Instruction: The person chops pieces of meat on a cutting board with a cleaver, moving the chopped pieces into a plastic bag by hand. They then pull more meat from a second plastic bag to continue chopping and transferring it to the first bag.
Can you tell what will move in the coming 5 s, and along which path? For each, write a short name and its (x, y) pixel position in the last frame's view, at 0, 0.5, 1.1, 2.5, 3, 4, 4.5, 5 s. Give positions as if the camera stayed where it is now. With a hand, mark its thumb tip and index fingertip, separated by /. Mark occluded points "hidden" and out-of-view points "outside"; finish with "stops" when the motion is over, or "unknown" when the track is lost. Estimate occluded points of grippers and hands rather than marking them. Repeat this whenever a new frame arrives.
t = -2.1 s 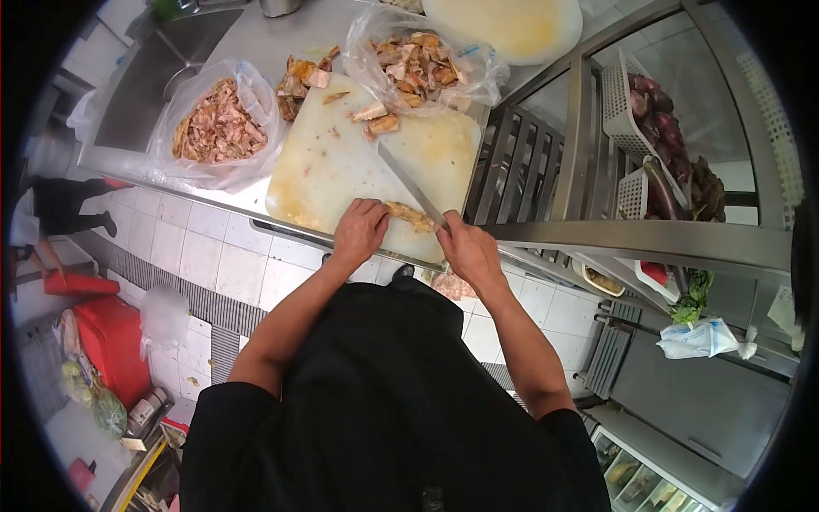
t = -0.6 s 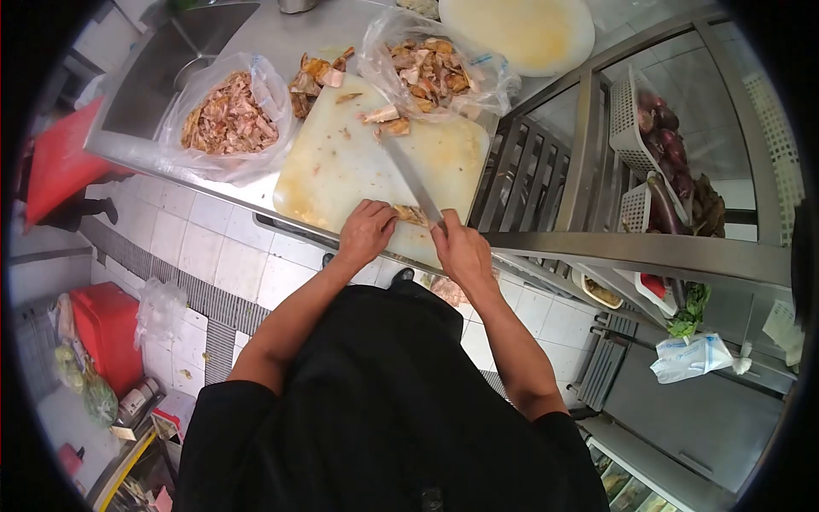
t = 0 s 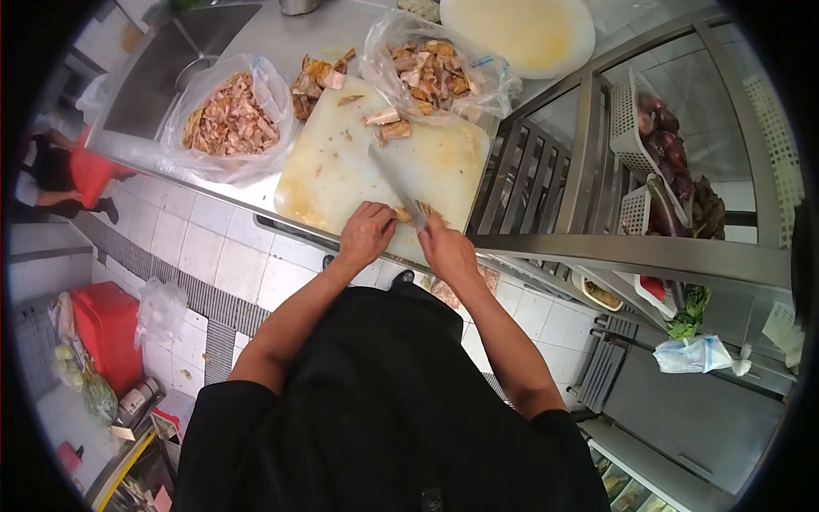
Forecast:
steel cleaver: (399, 189) (406, 170) (387, 187) (436, 191) (430, 162) (412, 193) (412, 192) (419, 174)
brown strip of roast meat: (404, 215) (407, 213) (424, 214) (448, 203) stops
pink meat chunk with brown skin: (395, 129) (395, 129) (395, 129) (413, 215) stops
right hand: (424, 222)/(435, 218) (422, 219)/(433, 213) (413, 223)/(424, 217) (449, 243)/(458, 243) (446, 219)/(456, 218) (428, 236)/(441, 234) (431, 233)/(442, 231) (433, 226)/(447, 224)

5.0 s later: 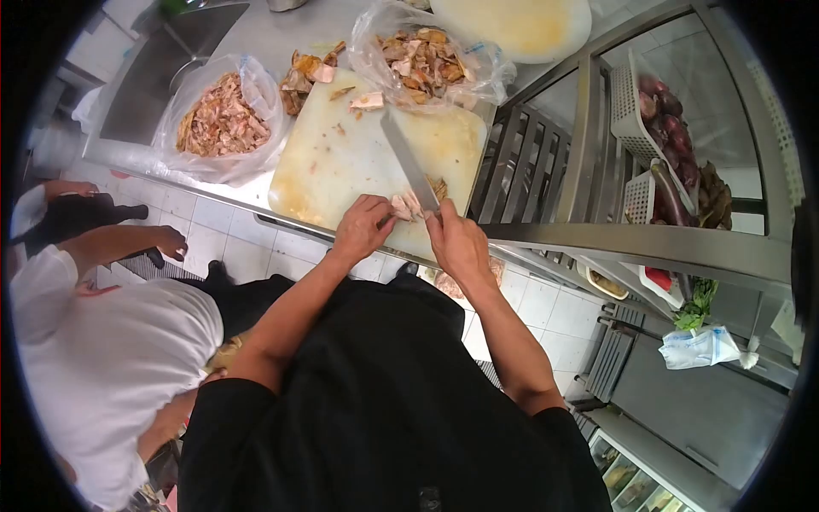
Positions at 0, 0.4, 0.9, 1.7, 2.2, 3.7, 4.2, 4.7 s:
steel cleaver: (411, 165) (404, 168) (420, 145) (403, 166) (392, 227) (418, 205) (480, 192) (463, 194)
pale oblong meat piece: (366, 101) (366, 101) (366, 101) (366, 101) (378, 105) (293, 69) stops
left hand: (393, 220)/(392, 211) (390, 221)/(392, 212) (390, 221)/(392, 214) (380, 214)/(380, 209) (365, 114)/(370, 101) (308, 74)/(309, 72) (375, 179)/(369, 156) (349, 106)/(349, 83)
right hand: (428, 218)/(442, 215) (423, 220)/(435, 218) (428, 213)/(441, 210) (418, 213)/(429, 213) (420, 266)/(432, 266) (433, 247)/(443, 250) (486, 234)/(494, 238) (470, 243)/(480, 243)

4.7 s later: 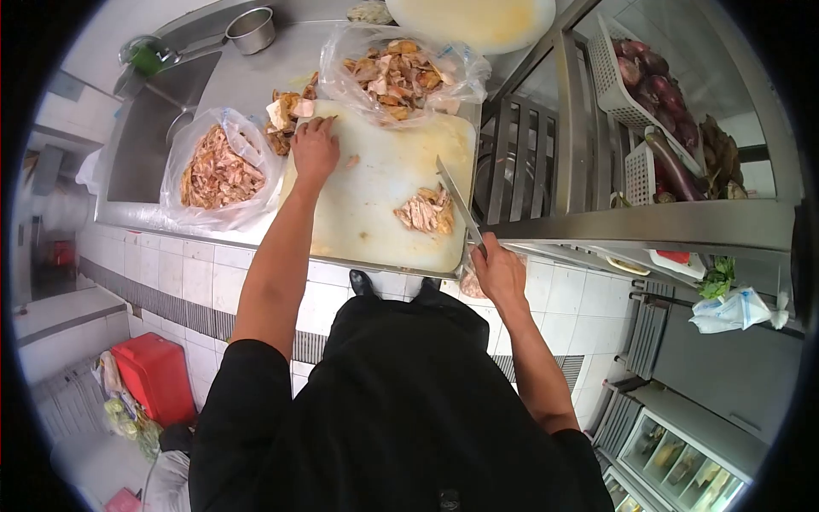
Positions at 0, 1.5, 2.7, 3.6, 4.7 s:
steel cleaver: (459, 202) (341, 225) (453, 201) stops
pink meat chunk with brown skin: (417, 214) (323, 180) hidden hidden hidden
left hand: (335, 136)/(329, 114) (327, 173)/(311, 156) (390, 96)/(389, 72) (378, 91)/(362, 68) (357, 70)/(359, 66)
right hand: (475, 250)/(485, 248) (343, 245)/(353, 255) (456, 248)/(466, 246) (459, 242)/(470, 240) (460, 242)/(470, 241)

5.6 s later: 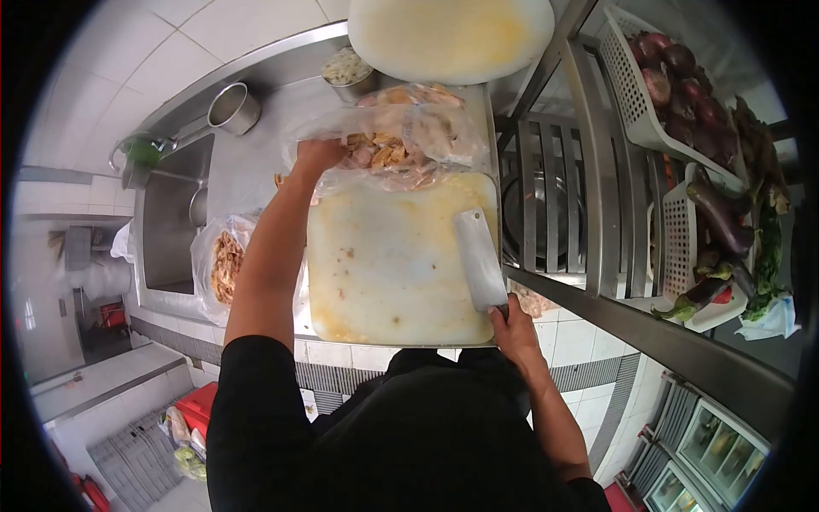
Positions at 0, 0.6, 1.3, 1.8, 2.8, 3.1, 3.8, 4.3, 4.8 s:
steel cleaver: (481, 261) (483, 261) (482, 262) (478, 266) (483, 277) (484, 279) (482, 280) (471, 292) (455, 297)
broad piece of roast meat: hidden hidden (382, 319) (377, 339) (418, 392) (418, 392) (418, 392) (424, 392) (415, 394)
pale pink meat chunk: hidden hidden (368, 234) (361, 230) (344, 217) (418, 279) (425, 291) (433, 300) (430, 303)
ragged pink meat strip with skin: hidden hidden hidden (353, 254) (353, 254) (353, 254) (415, 229) (397, 255) (397, 255)
left hand: (345, 153)/(338, 131) (369, 169)/(365, 143) (369, 250)/(360, 225) (397, 261)/(391, 245) (336, 227)/(340, 219) (416, 304)/(410, 283) (410, 219)/(409, 196) (425, 319)/(420, 298) (422, 327)/(419, 313)
right hand: (492, 309)/(502, 298) (493, 310)/(502, 300) (492, 307)/(500, 302) (490, 310)/(500, 302) (497, 321)/(507, 310) (495, 323)/(504, 316) (494, 324)/(504, 315) (491, 335)/(501, 321) (482, 333)/(490, 317)

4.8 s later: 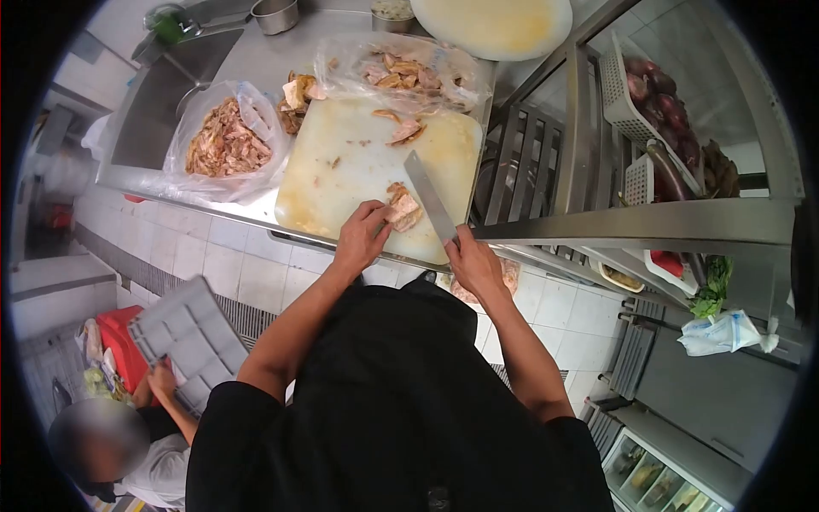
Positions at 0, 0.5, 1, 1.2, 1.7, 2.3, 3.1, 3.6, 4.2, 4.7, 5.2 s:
steel cleaver: (431, 200) (408, 182) (404, 180) (421, 134) (400, 158) (397, 172) (392, 190) (391, 175) (399, 149) (385, 194) (384, 191)
right hand: (449, 239)/(458, 230) (433, 217)/(446, 216) (430, 220)/(443, 215) (437, 200)/(449, 195) (424, 209)/(437, 203) (424, 214)/(438, 211) (419, 227)/(432, 220) (419, 221)/(432, 215) (418, 215)/(431, 205) (410, 229)/(424, 224) (407, 231)/(420, 225)

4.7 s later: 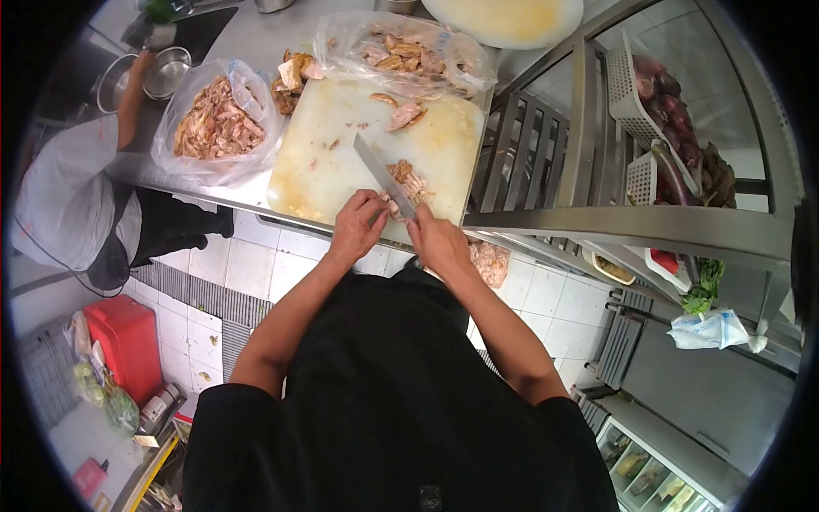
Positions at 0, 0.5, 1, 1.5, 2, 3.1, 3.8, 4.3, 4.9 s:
steel cleaver: (385, 179) (384, 176) (389, 149) (390, 135) (383, 148) (410, 149) (470, 176) (459, 203) (358, 186)
broad piece of roast meat: (407, 187) (406, 186) (397, 197) (393, 198) (397, 191) (397, 191) (397, 191) (391, 188) (337, 136)
left hand: (384, 214)/(385, 205) (380, 211)/(382, 204) (378, 211)/(380, 204) (372, 212)/(374, 206) (379, 235)/(377, 230) (387, 225)/(379, 222) (353, 164)/(341, 144) (378, 176)/(359, 150) (350, 134)/(338, 121)
right hand: (411, 216)/(425, 210) (408, 218)/(420, 212) (413, 206)/(427, 200) (409, 203)/(423, 197) (403, 213)/(416, 209) (430, 204)/(441, 199) (480, 224)/(490, 224) (464, 241)/(463, 245) (355, 211)/(362, 222)

